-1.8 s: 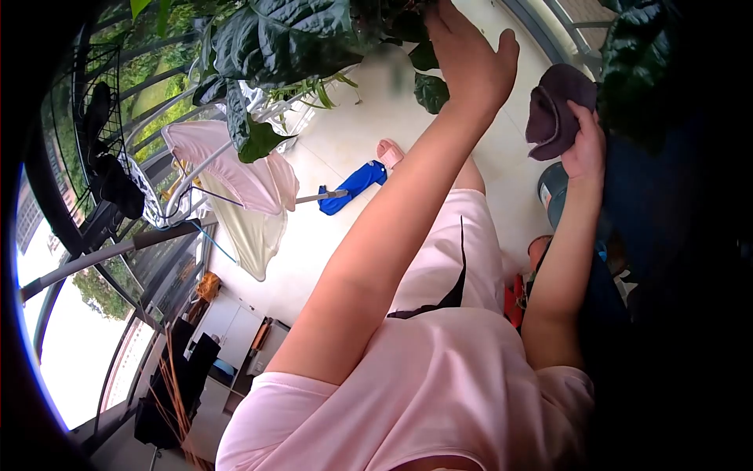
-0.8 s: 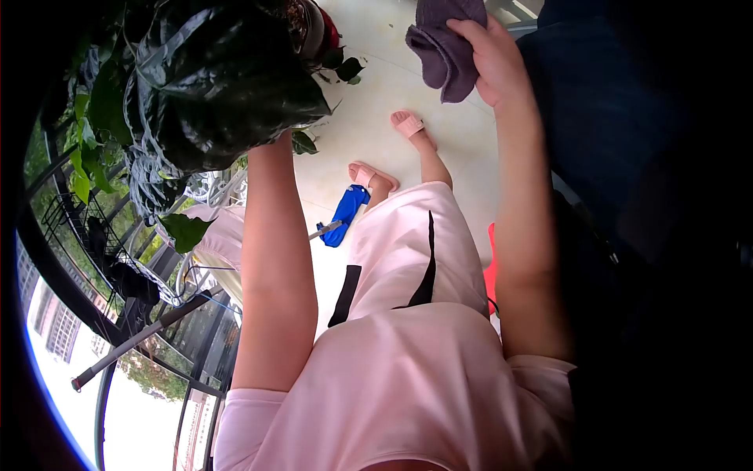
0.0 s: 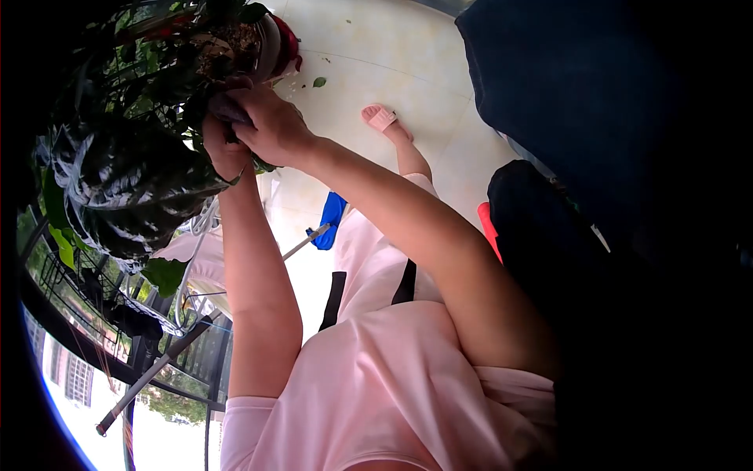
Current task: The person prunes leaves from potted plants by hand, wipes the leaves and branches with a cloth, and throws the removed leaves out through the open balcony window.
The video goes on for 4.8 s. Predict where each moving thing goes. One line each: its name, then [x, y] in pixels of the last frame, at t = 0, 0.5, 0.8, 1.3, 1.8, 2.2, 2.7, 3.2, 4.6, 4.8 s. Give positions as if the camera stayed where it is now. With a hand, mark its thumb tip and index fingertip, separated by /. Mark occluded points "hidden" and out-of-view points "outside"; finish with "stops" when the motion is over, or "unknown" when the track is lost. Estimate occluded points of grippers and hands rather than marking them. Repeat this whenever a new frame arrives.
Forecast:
purple cloth: [229, 108] [293, 168] [341, 115] [308, 136] [318, 72] [312, 99] [305, 139] [281, 191] [251, 221] [255, 221]
green leaf with stem: hidden hidden hidden hidden hidden hidden hidden [281, 208] [181, 397] [171, 404]
left hand: [223, 97]/[227, 87] [220, 91]/[232, 73] [228, 85]/[245, 71] [228, 88]/[239, 75] [229, 87]/[243, 75] [205, 86]/[216, 65] [227, 69]/[239, 57] [228, 201]/[243, 182] [194, 405]/[193, 405] [174, 403]/[174, 403]
right hand: [235, 125]/[226, 96] [283, 177]/[297, 165] [330, 101]/[329, 92] [270, 121]/[281, 104] [257, 105]/[254, 98] [269, 106]/[264, 99] [287, 106]/[285, 99] [263, 172]/[262, 163] [223, 216]/[229, 206] [238, 205]/[247, 192]

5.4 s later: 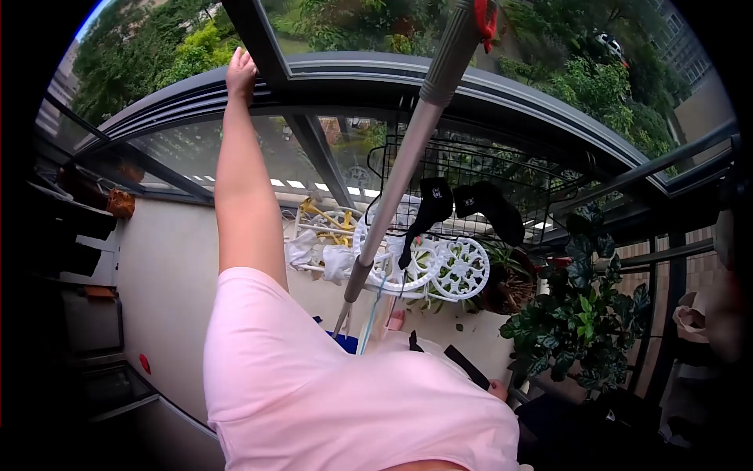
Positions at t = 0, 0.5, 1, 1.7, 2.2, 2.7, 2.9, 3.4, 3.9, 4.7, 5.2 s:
purple cloth: [492, 386] [495, 394] [551, 397] [576, 374] [596, 374] [590, 376] [588, 375] [586, 375] [564, 373] [541, 372] [535, 374]
left hand: [255, 58]/[245, 46] [203, 82]/[206, 76] [498, 304]/[511, 284] [566, 324]/[577, 319] [564, 329]/[585, 322] [572, 313]/[576, 309] [560, 318]/[565, 308] [552, 315]/[559, 304] [549, 311]/[552, 304] [556, 312]/[565, 307] [548, 357]/[544, 355]
right hand: [485, 380]/[486, 383] [502, 374]/[504, 378] [569, 381]/[565, 381] [586, 366]/[584, 360] [605, 362]/[603, 350] [598, 366]/[606, 345] [596, 365]/[606, 344] [589, 365]/[590, 357] [567, 362]/[576, 341] [541, 365]/[538, 353] [533, 363]/[536, 352]

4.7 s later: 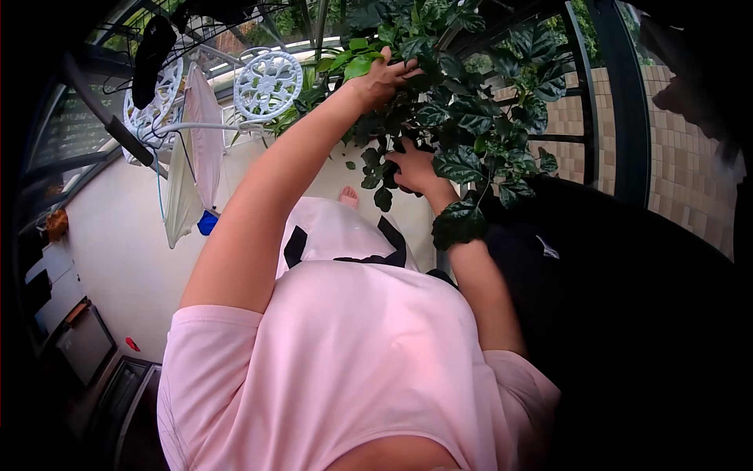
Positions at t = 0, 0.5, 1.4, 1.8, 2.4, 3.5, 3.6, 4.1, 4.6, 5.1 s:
purple cloth: [406, 186] [400, 192] [411, 187] [414, 172] [446, 170] [473, 178] [478, 182] [485, 182] stops
left hand: [390, 88]/[408, 82] [410, 161]/[406, 159] [369, 142]/[374, 135] [389, 122]/[387, 117] [430, 79]/[420, 73] [406, 87]/[405, 87] [442, 176]/[443, 165] [403, 161]/[413, 147] [390, 109]/[405, 100] [402, 179]/[412, 167]
right hand: [401, 175]/[390, 157] [389, 173]/[392, 158] [402, 176]/[390, 151] [409, 157]/[402, 125] [449, 149]/[463, 113] [471, 163]/[488, 120] [479, 168]/[493, 128] [491, 166]/[497, 132] [491, 166]/[490, 129] [486, 169]/[483, 138]

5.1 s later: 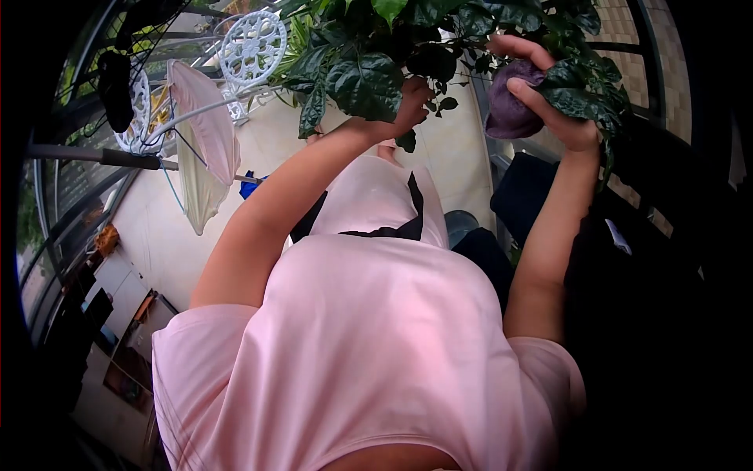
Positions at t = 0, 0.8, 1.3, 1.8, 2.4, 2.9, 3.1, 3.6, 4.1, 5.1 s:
purple cloth: [514, 101] [499, 105] [514, 93] [495, 93] [418, 70] [413, 61] [413, 64] [460, 126] [477, 119] [528, 99]
left hand: [422, 109]/[430, 93] [408, 50]/[407, 36] [432, 44]/[431, 39] [410, 38]/[414, 33] [375, 38]/[389, 36] [388, 44]/[397, 37] [395, 47]/[401, 38] [401, 42]/[417, 43] [525, 122]/[530, 111] [417, 20]/[418, 1]
right hand: [515, 84]/[500, 39] [499, 87]/[490, 48] [516, 71]/[508, 34] [497, 78]/[489, 42] [414, 40]/[434, 40] [401, 56]/[420, 42] [404, 66]/[418, 50] [468, 108]/[480, 93] [549, 152]/[562, 145] [530, 96]/[548, 62]

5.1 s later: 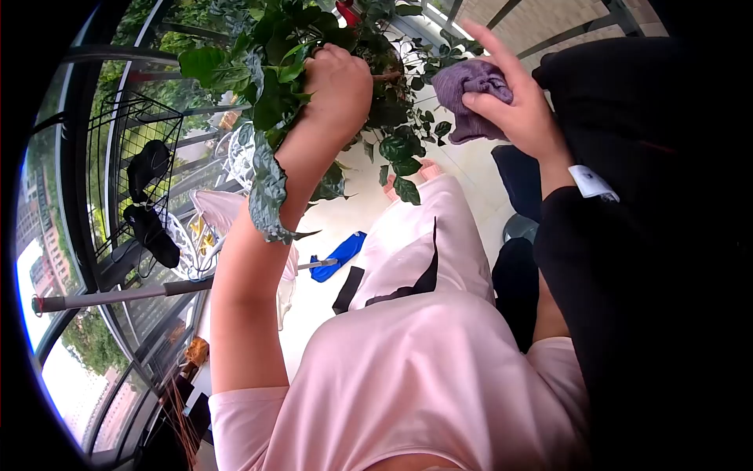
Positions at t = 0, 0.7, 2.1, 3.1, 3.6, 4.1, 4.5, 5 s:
purple cloth: [472, 99] [398, 64] hidden [376, 65] [457, 2] [425, 54] [433, 102] [441, 74]
left hand: [352, 83]/[341, 66] [368, 61]/[363, 60] [402, 71]/[387, 54] [386, 101]/[366, 57] [378, 109]/[376, 73] [374, 109]/[373, 71] [374, 103]/[368, 75] [373, 103]/[366, 75]
right hand: [472, 95]/[467, 50] [393, 74]/[382, 48] [413, 41]/[405, 36] [355, 79]/[342, 63] outside [421, 44]/[414, 46] [433, 111]/[422, 93] [440, 87]/[431, 63]

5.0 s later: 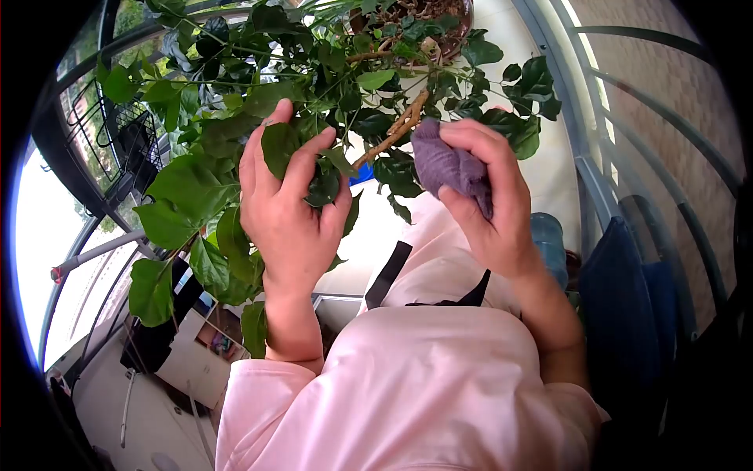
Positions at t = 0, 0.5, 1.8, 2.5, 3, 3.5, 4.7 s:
purple cloth: [451, 167] [408, 124] hidden [453, 148] [447, 164] [492, 163] [483, 150]
left hand: [334, 176]/[328, 135] [333, 182]/[330, 131] [301, 151]/[299, 136] [301, 153]/[299, 138] [294, 148]/[292, 136] [305, 162]/[304, 149] [300, 174]/[297, 163]
right hand: [438, 188]/[445, 140] [416, 109]/[414, 91] [437, 122]/[415, 110] [402, 118]/[391, 107] [374, 105]/[399, 97] [519, 109]/[504, 115] [487, 103]/[468, 84]

